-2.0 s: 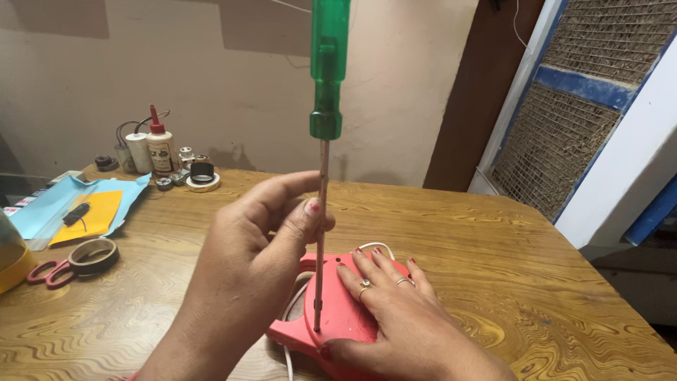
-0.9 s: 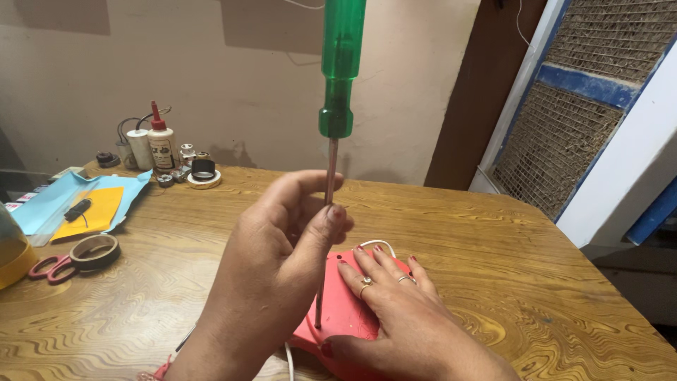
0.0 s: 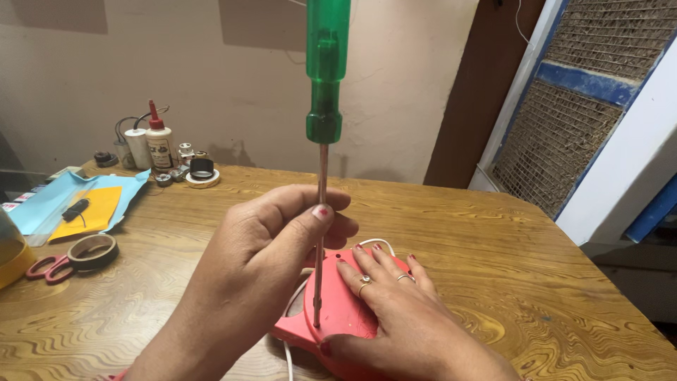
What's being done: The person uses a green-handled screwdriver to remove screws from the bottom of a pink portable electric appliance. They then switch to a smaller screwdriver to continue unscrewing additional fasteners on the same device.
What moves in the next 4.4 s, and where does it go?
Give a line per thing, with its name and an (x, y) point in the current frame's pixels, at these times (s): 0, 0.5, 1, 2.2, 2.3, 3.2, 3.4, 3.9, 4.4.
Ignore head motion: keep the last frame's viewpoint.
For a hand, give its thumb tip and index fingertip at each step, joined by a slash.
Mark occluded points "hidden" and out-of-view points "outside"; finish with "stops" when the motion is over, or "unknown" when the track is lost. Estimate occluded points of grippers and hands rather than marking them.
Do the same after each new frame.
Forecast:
green-handled screwdriver: (324, 132) (344, 136) (329, 134) (330, 137) (329, 139) (319, 141) (320, 141) (309, 147) (336, 147)
left hand: (322, 212)/(345, 206) (339, 222)/(336, 219) (339, 215)/(326, 228) (328, 225)/(335, 194) (324, 222)/(335, 184) (326, 212)/(325, 166) (325, 201)/(329, 174) (334, 212)/(332, 180) (343, 222)/(327, 185)

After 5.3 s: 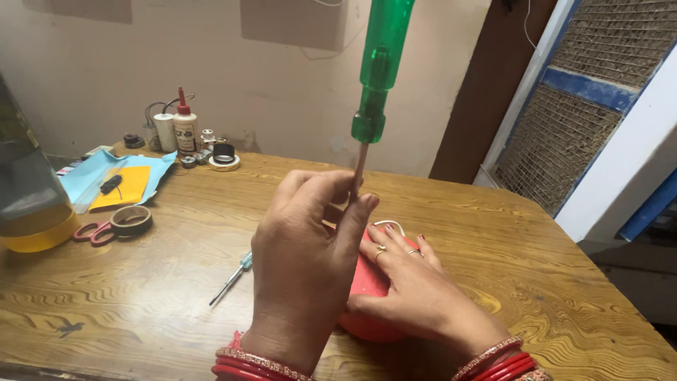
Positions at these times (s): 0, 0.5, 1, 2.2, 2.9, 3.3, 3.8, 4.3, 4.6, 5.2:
green-handled screwdriver: (367, 131) (340, 123) (337, 121) (352, 130) (350, 131) (344, 128) (356, 131) (344, 125) (364, 129) (359, 125)
left hand: (369, 197)/(354, 184) (341, 189)/(333, 135) (344, 182)/(336, 154) (355, 182)/(342, 146) (357, 181)/(343, 146) (351, 179)/(348, 151) (365, 184)/(354, 167) (350, 180)/(333, 131) (367, 185)/(351, 174) (365, 185)/(353, 167)

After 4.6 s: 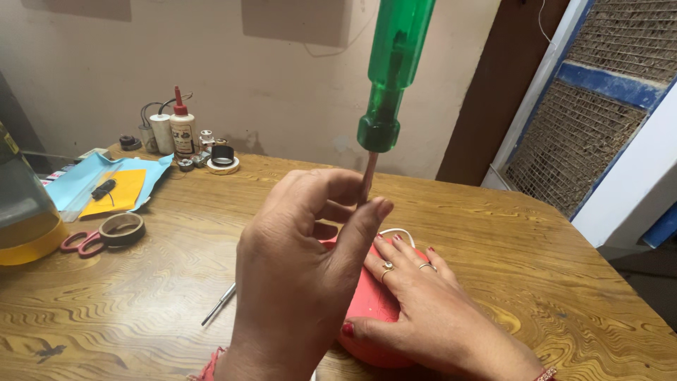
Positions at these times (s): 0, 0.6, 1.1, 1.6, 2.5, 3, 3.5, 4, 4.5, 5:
green-handled screwdriver: (378, 137) (371, 132) (362, 128) (365, 128) (370, 130) (364, 131) (363, 134) (362, 128) stops
left hand: (380, 203)/(362, 189) (379, 202)/(364, 180) (362, 197)/(349, 151) (361, 200)/(357, 171) (369, 199)/(358, 162) (370, 196)/(355, 175) (377, 198)/(356, 177) (358, 194)/(354, 148) (364, 192)/(350, 151) (374, 197)/(358, 167)

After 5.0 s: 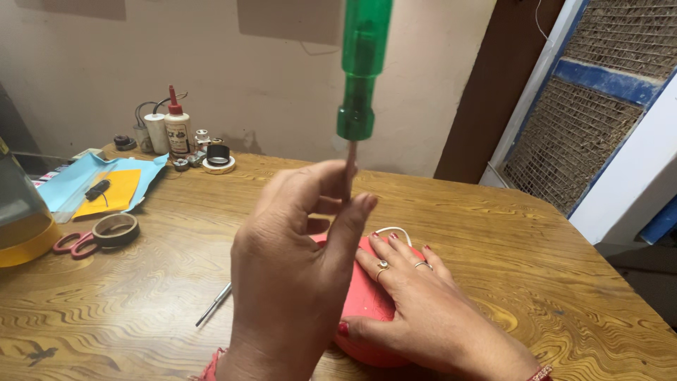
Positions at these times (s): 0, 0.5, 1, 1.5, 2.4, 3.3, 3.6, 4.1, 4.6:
green-handled screwdriver: (354, 127) (352, 124) (352, 124) (346, 132) (188, 113) (291, 236) (287, 231) (288, 219) (284, 238)
left hand: (368, 197)/(352, 166) (351, 190)/(341, 144) (353, 195)/(342, 154) (349, 197)/(337, 148) (202, 177)/(209, 155) (288, 279)/(272, 285) (297, 267)/(292, 271) (292, 257)/(292, 252) (290, 267)/(283, 278)
right hand: (347, 326)/(364, 243) (346, 326)/(361, 245) (344, 329)/(364, 244) (348, 324)/(364, 244) (344, 313)/(366, 238) (392, 263)/(411, 240) (395, 264)/(412, 239) (414, 272)/(434, 257) (416, 264)/(430, 256)

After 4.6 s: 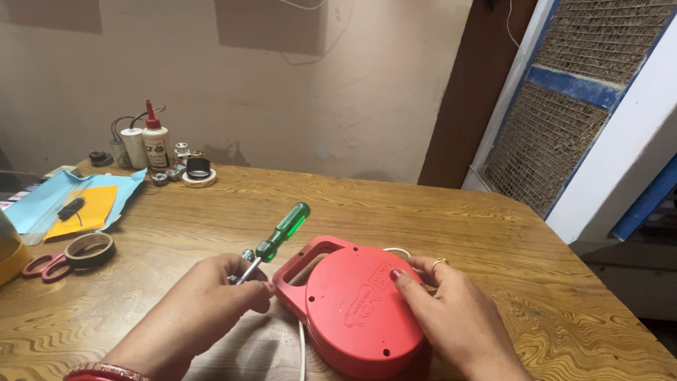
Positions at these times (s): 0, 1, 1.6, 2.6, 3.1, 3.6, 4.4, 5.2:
green-handled screwdriver: (266, 252) (271, 243) (288, 248) (270, 219) (94, 128) (60, 130) (168, 137) (263, 135)
pink round extension cord reel: (358, 301) (346, 301) stops
left hand: (272, 281)/(265, 292) (276, 279)/(268, 276) (294, 290)/(290, 271) (268, 236)/(274, 251) (110, 157)/(127, 153) (108, 144)/(130, 153) (205, 157)/(218, 164) (278, 190)/(288, 161)
right hand: (397, 273)/(412, 265) (398, 259)/(426, 248) (387, 260)/(396, 260) (343, 316)/(368, 250) (339, 339)/(362, 265) (342, 338)/(362, 267) (342, 338)/(362, 266) (342, 344)/(361, 263)

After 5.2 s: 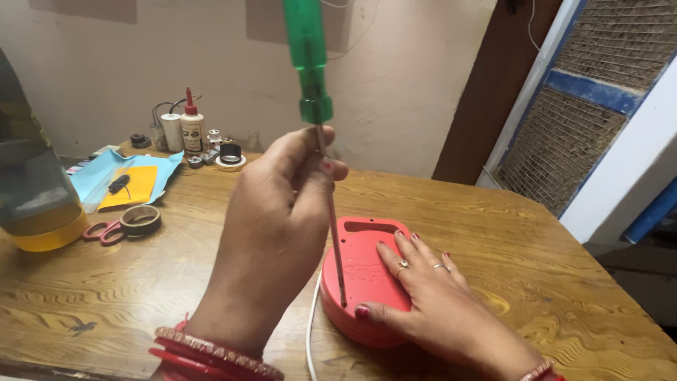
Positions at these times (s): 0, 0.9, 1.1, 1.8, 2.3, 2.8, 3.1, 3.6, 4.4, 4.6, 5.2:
green-handled screwdriver: (316, 112) (364, 105) (387, 105) (380, 112) (367, 113) (367, 125) (370, 125) (377, 125) (366, 125) (369, 126) (381, 127)
left hand: (328, 160)/(335, 137) (364, 171)/(370, 161) (381, 173)/(386, 162) (385, 180)/(371, 180) (373, 177)/(374, 167) (381, 183)/(355, 190) (380, 185)/(363, 187) (380, 180)/(375, 178) (361, 162)/(363, 126) (383, 152)/(370, 139) (381, 153)/(378, 99)

